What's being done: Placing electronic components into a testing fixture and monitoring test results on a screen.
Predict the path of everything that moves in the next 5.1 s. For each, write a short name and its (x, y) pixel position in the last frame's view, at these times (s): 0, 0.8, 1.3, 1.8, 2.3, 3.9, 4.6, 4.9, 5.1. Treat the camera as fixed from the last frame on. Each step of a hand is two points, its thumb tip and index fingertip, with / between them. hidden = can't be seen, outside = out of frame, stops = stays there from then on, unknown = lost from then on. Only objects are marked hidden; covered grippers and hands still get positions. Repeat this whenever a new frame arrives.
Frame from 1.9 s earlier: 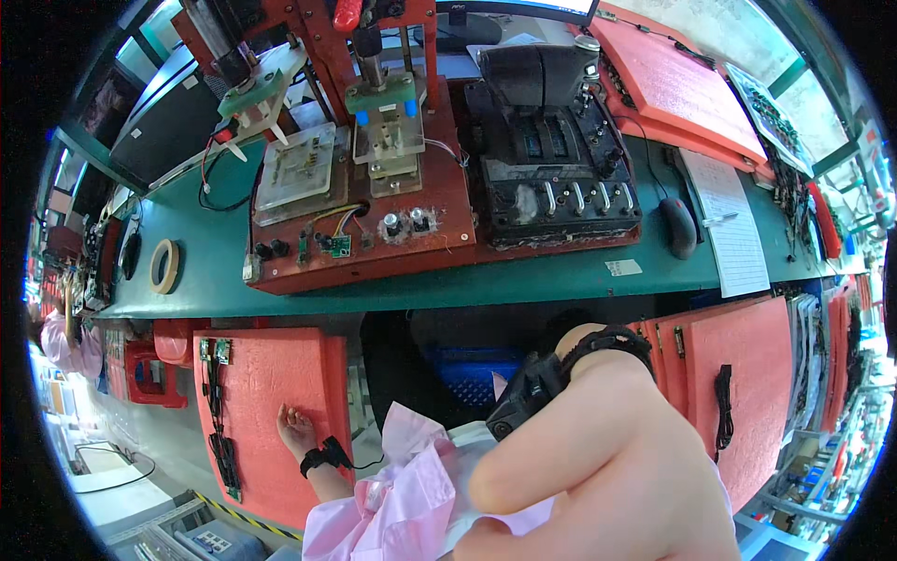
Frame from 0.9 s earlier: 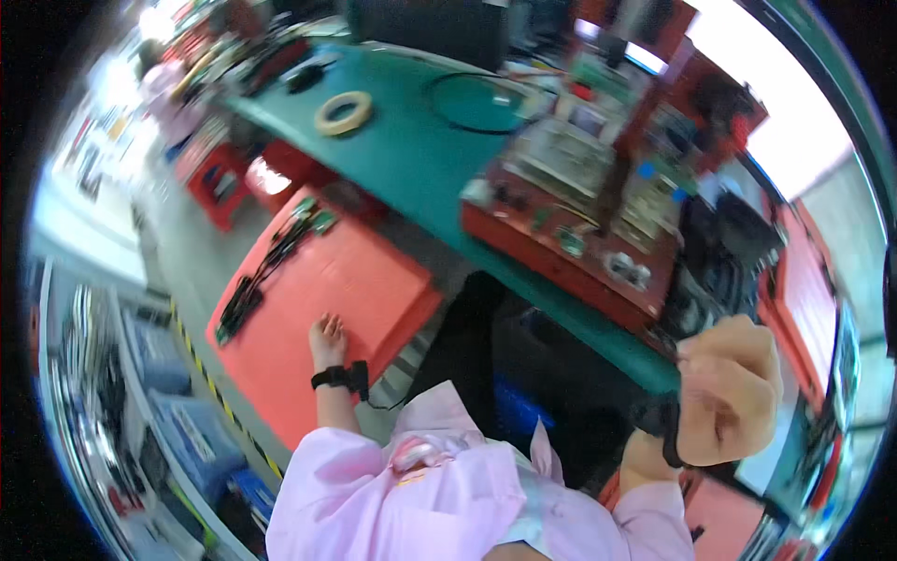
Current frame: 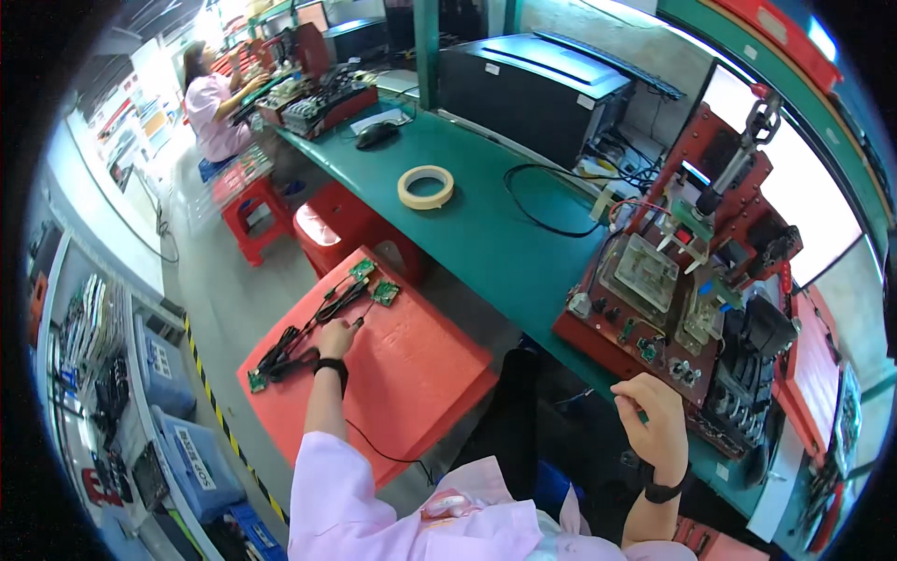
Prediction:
green circuit board with black cable: (385, 293) (630, 343) (649, 287) (647, 264) (648, 266) (633, 279) (651, 279) stops
toggle clamp lever with red handle: (764, 98) (764, 98) (764, 98) (764, 98) (764, 98) (760, 171) (753, 169) stops
left hand: (359, 323)/(345, 329) (523, 382)/(523, 375) (574, 348)/(576, 342) (590, 350)/(599, 327) (589, 359)/(599, 333) (428, 370)/(428, 350) (538, 329)/(548, 323) stops
right hand: (621, 400)/(621, 393) (613, 362)/(642, 319) (644, 310)/(661, 285) (644, 283)/(645, 256) (647, 286)/(641, 263) (719, 166)/(723, 175) (595, 387)/(596, 379) (595, 389)/(593, 380) (599, 395)/(602, 391)

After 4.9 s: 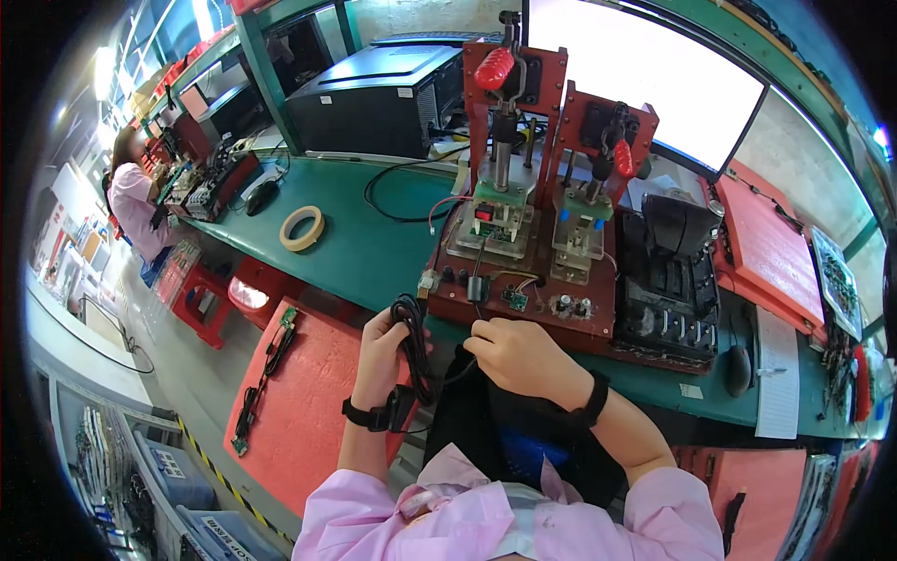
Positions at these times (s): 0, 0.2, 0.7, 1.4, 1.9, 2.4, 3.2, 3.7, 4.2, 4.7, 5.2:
left hand: (407, 322)/(416, 313) (405, 316)/(416, 311) (400, 312)/(404, 286) (442, 274)/(437, 264) (441, 270)/(437, 255) (438, 270)/(436, 249) (441, 265)/(438, 260) (462, 324)/(460, 282) (484, 346)/(474, 319) stops
right hand: (484, 357)/(478, 349) (485, 362)/(486, 357) (487, 351)/(475, 340) (455, 275)/(456, 270) (458, 276)/(456, 258) (457, 276)/(450, 248) (457, 284)/(457, 266) (483, 283)/(478, 270) (500, 302)/(498, 293) (496, 320)/(490, 300) (498, 324)/(492, 305)

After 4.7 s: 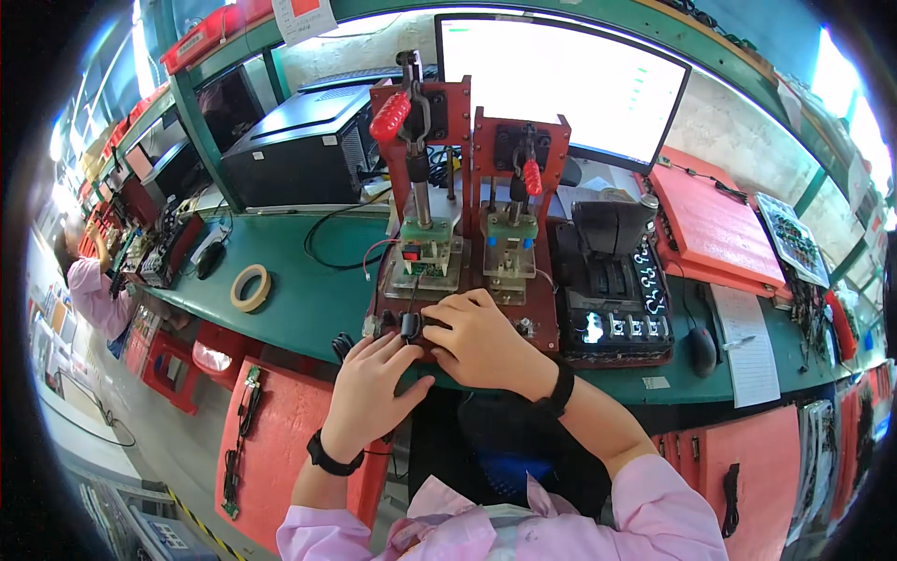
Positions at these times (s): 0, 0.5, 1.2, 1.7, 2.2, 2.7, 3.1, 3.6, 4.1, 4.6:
green circuit board with black cable: (423, 265) (423, 265) (423, 265) (423, 265) (422, 267) (431, 263) (443, 258) (443, 256) (433, 257) (438, 262)
left hand: (428, 384)/(420, 355) (430, 385)/(423, 353) (430, 387)/(423, 354) (424, 423)/(424, 372) (329, 315)/(337, 314) (370, 298)/(373, 310) stops
right hand: (442, 354)/(432, 336) (445, 358)/(435, 340) (455, 341)/(450, 335) (458, 362)/(444, 329) (486, 377)/(471, 346) (507, 341)/(499, 320) (511, 328)/(504, 320) (512, 324)/(506, 319) (531, 322)/(533, 322) (534, 322)/(531, 318)

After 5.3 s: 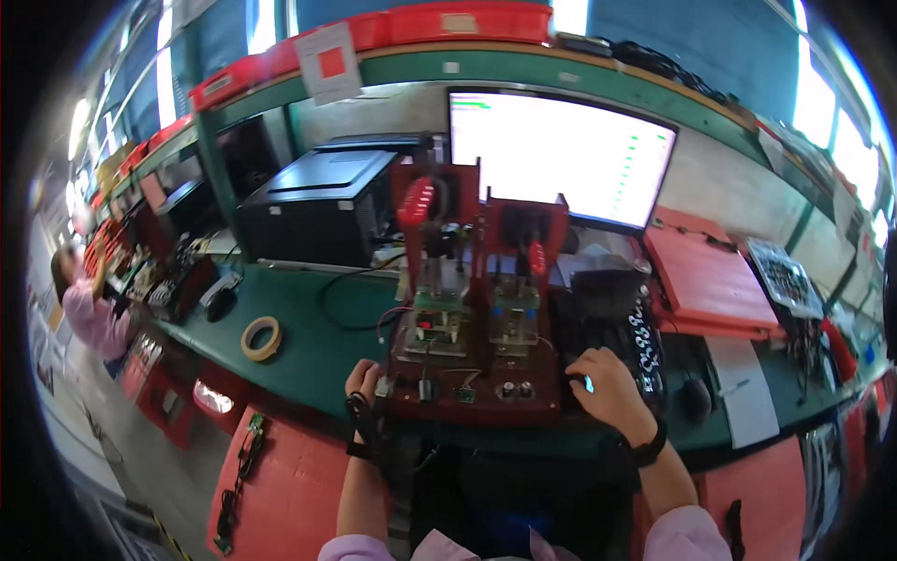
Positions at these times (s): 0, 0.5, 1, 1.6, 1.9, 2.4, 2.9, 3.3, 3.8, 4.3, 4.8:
green circuit board with black cable: (436, 334) (420, 337) (406, 329) (400, 327) (405, 326) (416, 329) (413, 329) (418, 327) (425, 328) (421, 328) (416, 327)
left hand: (375, 365)/(379, 373) (368, 376)/(372, 379) (360, 382)/(364, 370) (356, 382)/(357, 365) (356, 385)/(362, 367) (364, 385)/(366, 366) (362, 376)/(367, 364) (365, 376)/(371, 367) (369, 369)/(378, 373) (366, 369)/(375, 372) (362, 377)/(368, 367)
right hand: (575, 380)/(573, 372) (576, 390)/(573, 379) (573, 384)/(574, 380) (578, 385)/(573, 378) (598, 376)/(596, 372) (620, 391)/(621, 382) (634, 386)/(638, 380) (649, 377)/(653, 373) (651, 364)/(648, 357) (646, 362)/(646, 359) (648, 351)/(655, 351)

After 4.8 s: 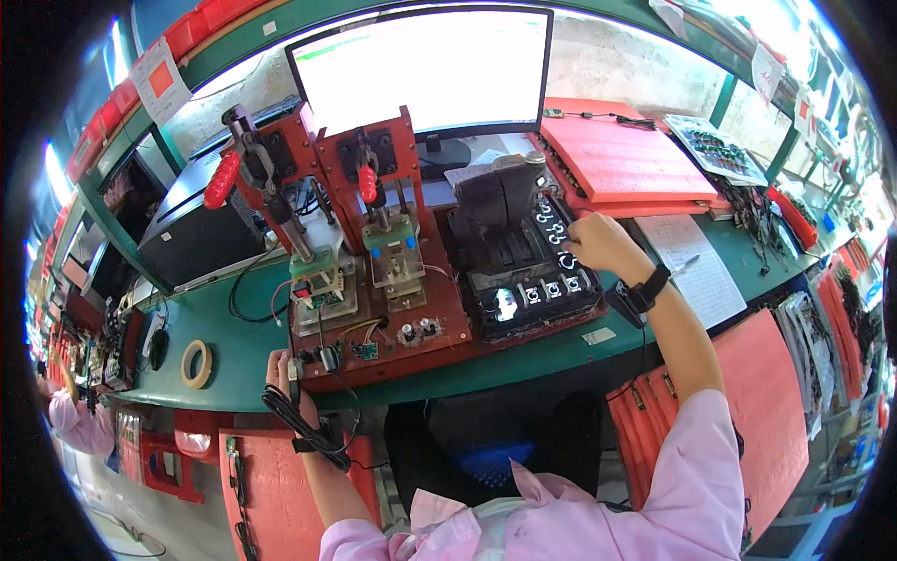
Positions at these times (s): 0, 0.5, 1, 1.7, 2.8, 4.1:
black throttle handle: (498, 195) (498, 195) (498, 195) (498, 195) (511, 213) (496, 185)
right hand: (570, 247)/(579, 245) (575, 249)/(568, 242) (562, 230)/(559, 227) (548, 213)/(547, 213) (492, 261)/(506, 228) (445, 182)/(466, 186)

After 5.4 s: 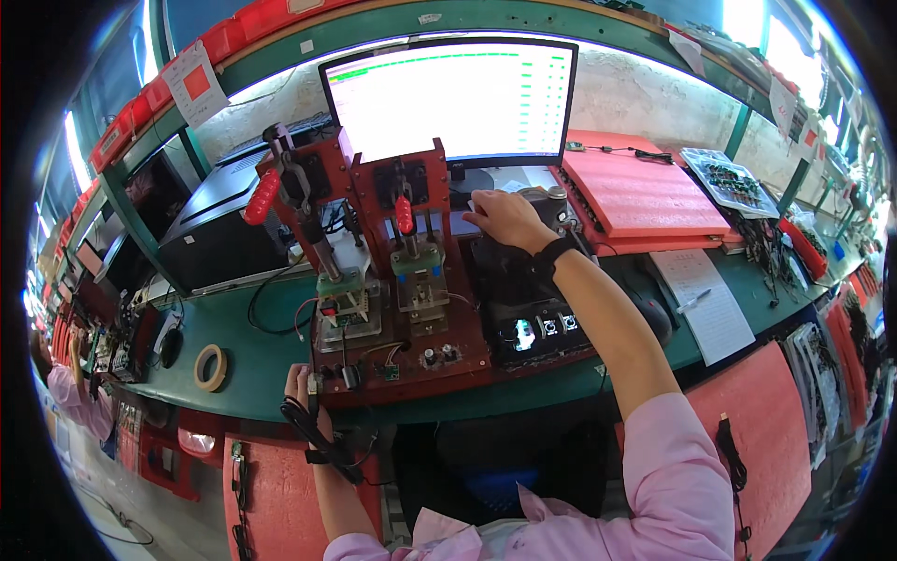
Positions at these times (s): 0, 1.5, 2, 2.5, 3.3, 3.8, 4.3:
right hand: (465, 215)/(482, 212) (467, 214)/(482, 214) (598, 270)/(598, 257) (643, 322)/(648, 301) stops

